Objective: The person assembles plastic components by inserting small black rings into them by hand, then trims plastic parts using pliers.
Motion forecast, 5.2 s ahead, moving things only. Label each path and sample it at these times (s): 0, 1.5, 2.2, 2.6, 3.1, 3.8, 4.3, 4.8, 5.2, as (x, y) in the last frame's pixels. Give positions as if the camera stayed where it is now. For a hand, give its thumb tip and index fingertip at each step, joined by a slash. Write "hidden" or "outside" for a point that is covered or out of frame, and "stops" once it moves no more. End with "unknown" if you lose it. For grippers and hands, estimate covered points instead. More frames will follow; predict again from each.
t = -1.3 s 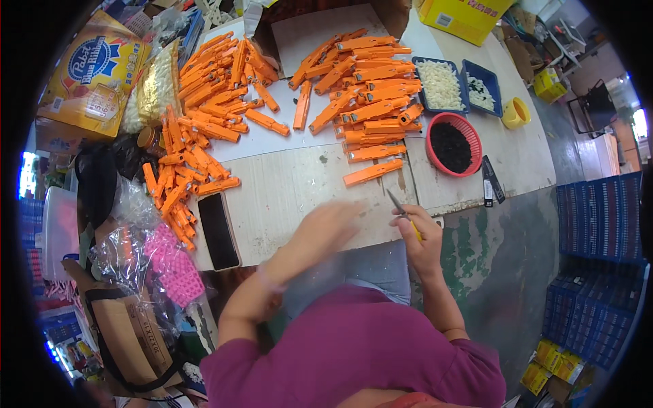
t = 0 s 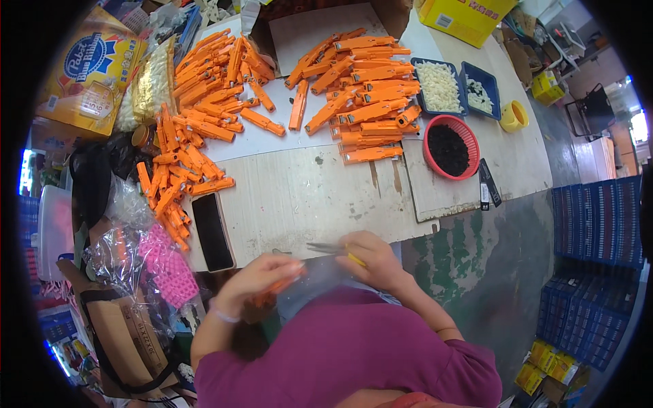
yellow-handled pliers: (340, 252) (363, 205) (370, 224) (371, 234) (374, 202) (319, 262) (400, 215) (427, 217) (415, 200)
orange plastic lighter body: (329, 112) (306, 201) hidden hidden hidden hidden hidden hidden hidden
orange plastic lighter body: (298, 105) (298, 105) (298, 105) (292, 74) (325, 174) (263, 295) hidden hidden hidden
orange plastic lighter body: hidden hidden hidden hidden hidden hidden hidden (393, 135) (368, 169)
left hand: (294, 267)/(298, 278) (336, 190)/(331, 180) (278, 299)/(285, 281) (302, 86)/(298, 74) (327, 174)/(325, 166) (280, 278)/(286, 288) (367, 176)/(374, 163) (365, 154)/(376, 127) (350, 205)/(350, 180)
right hand: (341, 259)/(346, 254) (357, 212)/(363, 209) (364, 234)/(363, 232) (370, 240)/(370, 239) (369, 212)/(370, 210) (324, 269)/(331, 261) (399, 227)/(387, 234) (424, 229)/(411, 236) (414, 214)/(401, 221)

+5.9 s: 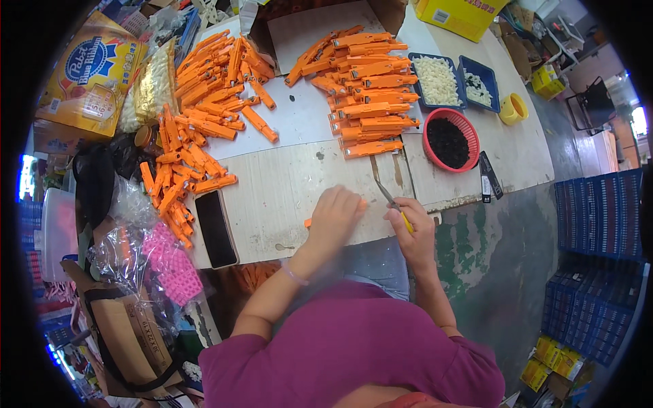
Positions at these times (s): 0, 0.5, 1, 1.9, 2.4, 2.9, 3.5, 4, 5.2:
yellow-handled pliers: (395, 206) (375, 207) (328, 256) (441, 209) (401, 189) (375, 237) (432, 117) (425, 125) (403, 201)
orange plastic lighter body: (335, 214) (322, 206) (288, 275) hidden hidden hidden hidden hidden hidden
orange plastic lighter body: hidden hidden hidden hidden (369, 172) (335, 238) hidden hidden hidden
left hand: (361, 210)/(358, 193) (351, 200)/(347, 186) (298, 265)/(305, 275) (407, 132)/(407, 125) (379, 176)/(373, 163) (348, 233)/(352, 244) (275, 289)/(271, 270) (346, 260)/(354, 248) (379, 185)/(378, 170)
right hand: (390, 212)/(390, 212) (375, 215)/(375, 215) (332, 265)/(341, 258) (434, 219)/(422, 223) (399, 198)/(400, 194) (372, 239)/(382, 235) (443, 120)/(447, 117) (433, 118)/(435, 116) (401, 206)/(398, 204)

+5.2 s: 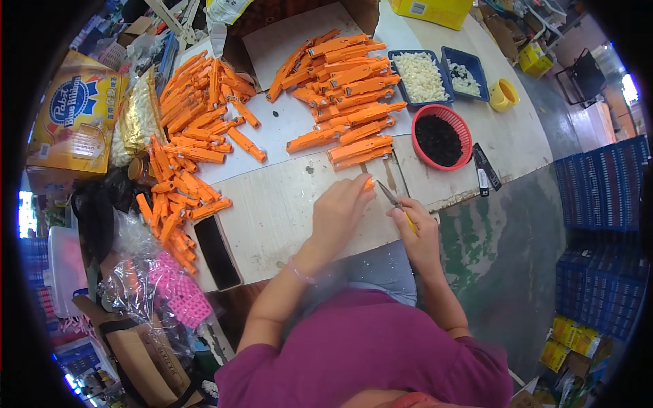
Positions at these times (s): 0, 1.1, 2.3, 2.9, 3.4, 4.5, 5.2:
yellow-handled pliers: (398, 206) (343, 243) (376, 200) (387, 210) (422, 206) (380, 220) (413, 201)
orange plastic lighter body: (365, 187) (274, 303) hidden hidden hidden hidden hidden
orange plastic lighter body: (314, 139) (314, 139) (339, 194) hidden hidden hidden hidden
orange plastic lighter body: hidden hidden (361, 158) (361, 158) (351, 148) (264, 309) hidden
orange plastic lighter body: hidden hidden (377, 161) (377, 161) (377, 161) (377, 161) (368, 180)
left hand: (371, 193)/(369, 178) (280, 307)/(276, 300) (350, 192)/(344, 180) (288, 311)/(287, 296) (385, 149)/(383, 136) (279, 312)/(277, 306) (372, 187)/(371, 176)
right hand: (396, 212)/(394, 210) (341, 254)/(344, 248) (374, 205)/(379, 202) (378, 220)/(378, 221) (413, 212)/(413, 214) (372, 226)/(374, 221) (409, 208)/(411, 207)

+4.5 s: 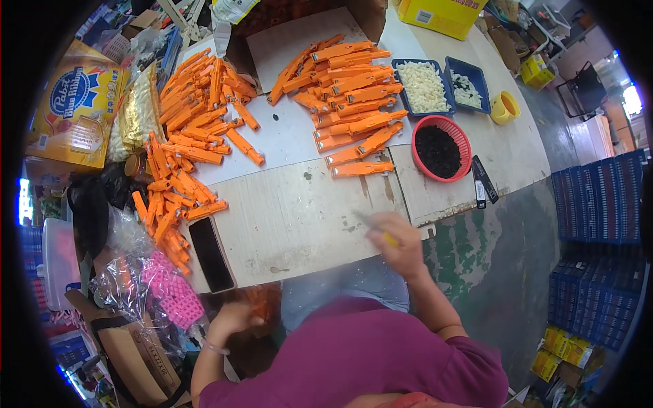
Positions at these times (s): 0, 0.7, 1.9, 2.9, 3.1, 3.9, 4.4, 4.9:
yellow-handled pliers: (377, 230) (411, 212) (350, 240) (378, 204) (365, 207) (362, 223) (354, 252) (585, 361)
orange plastic lighter body: (363, 169) (367, 189) (265, 307) hidden hidden hidden hidden hidden
orange plastic lighter body: (354, 155) (354, 155) (354, 155) (326, 163) (331, 189) (316, 217) (269, 304) hidden
left hand: (273, 315)/(270, 309) (371, 196)/(370, 185) (273, 301)/(273, 298) (330, 170)/(326, 154) (339, 198)/(333, 182) (335, 216)/(332, 209) (278, 298)/(275, 294) (318, 251)/(328, 235)
right hand: (369, 236)/(371, 231) (406, 219)/(409, 217) (347, 250)/(354, 243) (374, 214)/(376, 210) (364, 216)/(367, 209) (357, 231)/(367, 229) (347, 264)/(351, 259) (572, 381)/(561, 407)

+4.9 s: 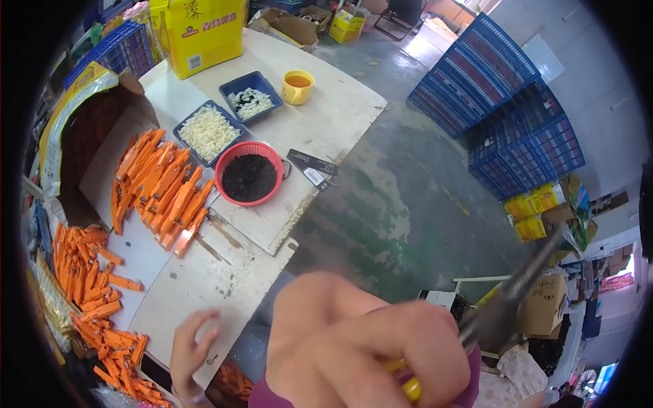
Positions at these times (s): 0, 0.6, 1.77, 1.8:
yellow-handled pliers: (490, 316) (468, 368) (210, 271) (209, 272)
left hand: (216, 332)/(213, 314) (196, 179)/(192, 167) (182, 281)/(170, 274) (184, 285)/(172, 278)
right hand: (485, 350)/outside (488, 386)/outside (213, 284)/(216, 276) (214, 286)/(216, 277)

